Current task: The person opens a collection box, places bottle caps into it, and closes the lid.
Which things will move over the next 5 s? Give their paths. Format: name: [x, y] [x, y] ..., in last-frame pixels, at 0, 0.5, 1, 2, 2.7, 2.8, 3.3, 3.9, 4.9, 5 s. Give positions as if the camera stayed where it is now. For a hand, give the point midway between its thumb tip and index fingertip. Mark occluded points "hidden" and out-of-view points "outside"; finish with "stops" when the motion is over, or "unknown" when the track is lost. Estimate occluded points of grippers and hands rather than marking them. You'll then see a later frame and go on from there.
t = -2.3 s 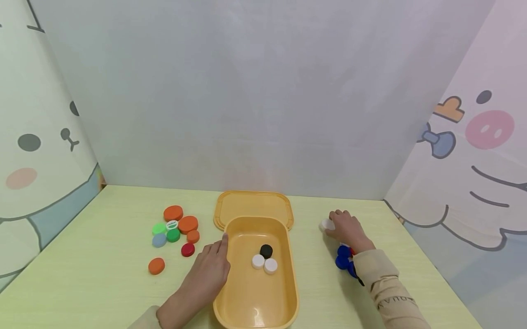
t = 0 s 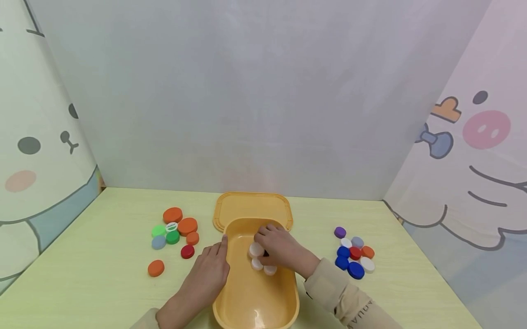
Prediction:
purple bottle cap: [340, 232] [340, 232] [340, 232] [340, 232] [340, 231] [340, 231] [340, 231] [340, 231] [317, 224] [311, 224]
right hand: [257, 256] [257, 255] [258, 255] [282, 231] [325, 226] [330, 227] [341, 233] [343, 235] [319, 229] [314, 230]

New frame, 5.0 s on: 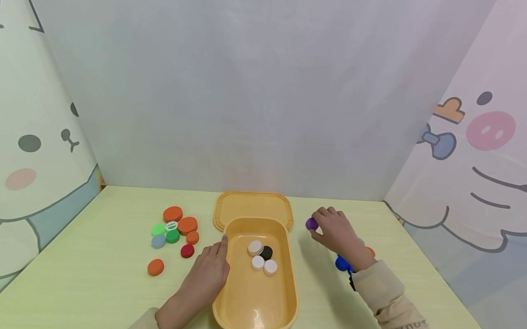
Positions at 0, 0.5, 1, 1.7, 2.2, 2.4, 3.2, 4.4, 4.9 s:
purple bottle cap: [312, 224] [288, 235] [267, 258] [260, 274] stops
right hand: [314, 230] [290, 240] [267, 263] [259, 280] [259, 279] [260, 276] [300, 249] [350, 268] [348, 270]

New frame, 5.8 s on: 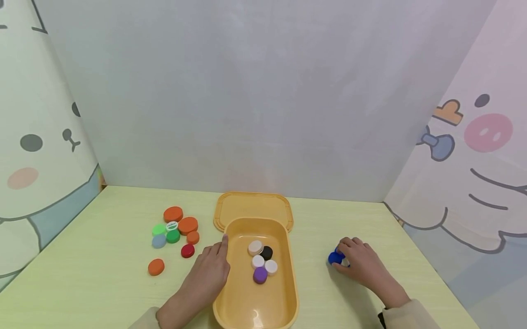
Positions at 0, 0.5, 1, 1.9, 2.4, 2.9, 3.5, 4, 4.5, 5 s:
small blue bottle cap: [335, 259] [320, 247] [302, 237] [274, 235] [271, 239] stops
right hand: [338, 263] [323, 254] [304, 242] [275, 241] [272, 244] [269, 245] [270, 246] [272, 240] [290, 233] [319, 237]

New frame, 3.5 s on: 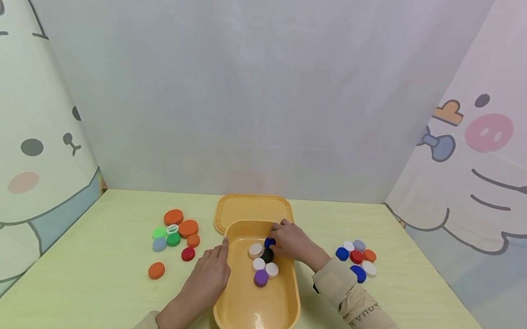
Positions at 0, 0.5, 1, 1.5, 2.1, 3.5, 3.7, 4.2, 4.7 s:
small blue bottle cap: [342, 254] [342, 254] [342, 254] [342, 254] [342, 254] [324, 242] [316, 240] [290, 240] [269, 255]
right hand: [271, 249] [272, 242] [291, 235] [320, 239] [344, 255] [327, 249] [318, 246] [291, 246] [270, 260]

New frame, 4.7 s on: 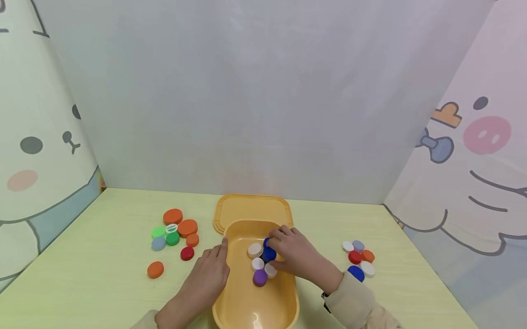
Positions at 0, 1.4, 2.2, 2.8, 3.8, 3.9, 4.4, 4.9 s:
large blue bottle cap: [356, 273] [356, 273] [356, 273] [355, 273] [356, 273] [356, 273] [347, 266] [323, 255]
right hand: [269, 259] [279, 251] [333, 255] [355, 273] [358, 281] [358, 281] [351, 273] [327, 261]

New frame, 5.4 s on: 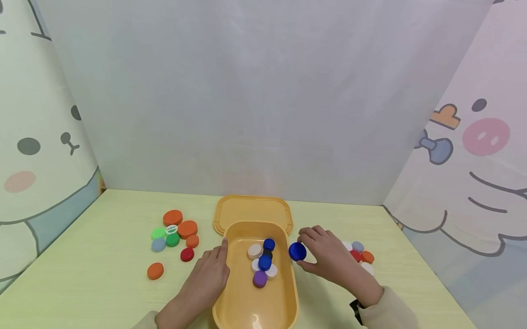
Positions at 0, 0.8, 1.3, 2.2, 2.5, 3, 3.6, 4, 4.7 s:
large blue bottle cap: [297, 251] [277, 270] [276, 275] [275, 280] stops
right hand: [299, 258] [278, 278] [277, 282] [275, 285] [275, 281] [288, 260] [319, 242] [337, 242] [350, 252]

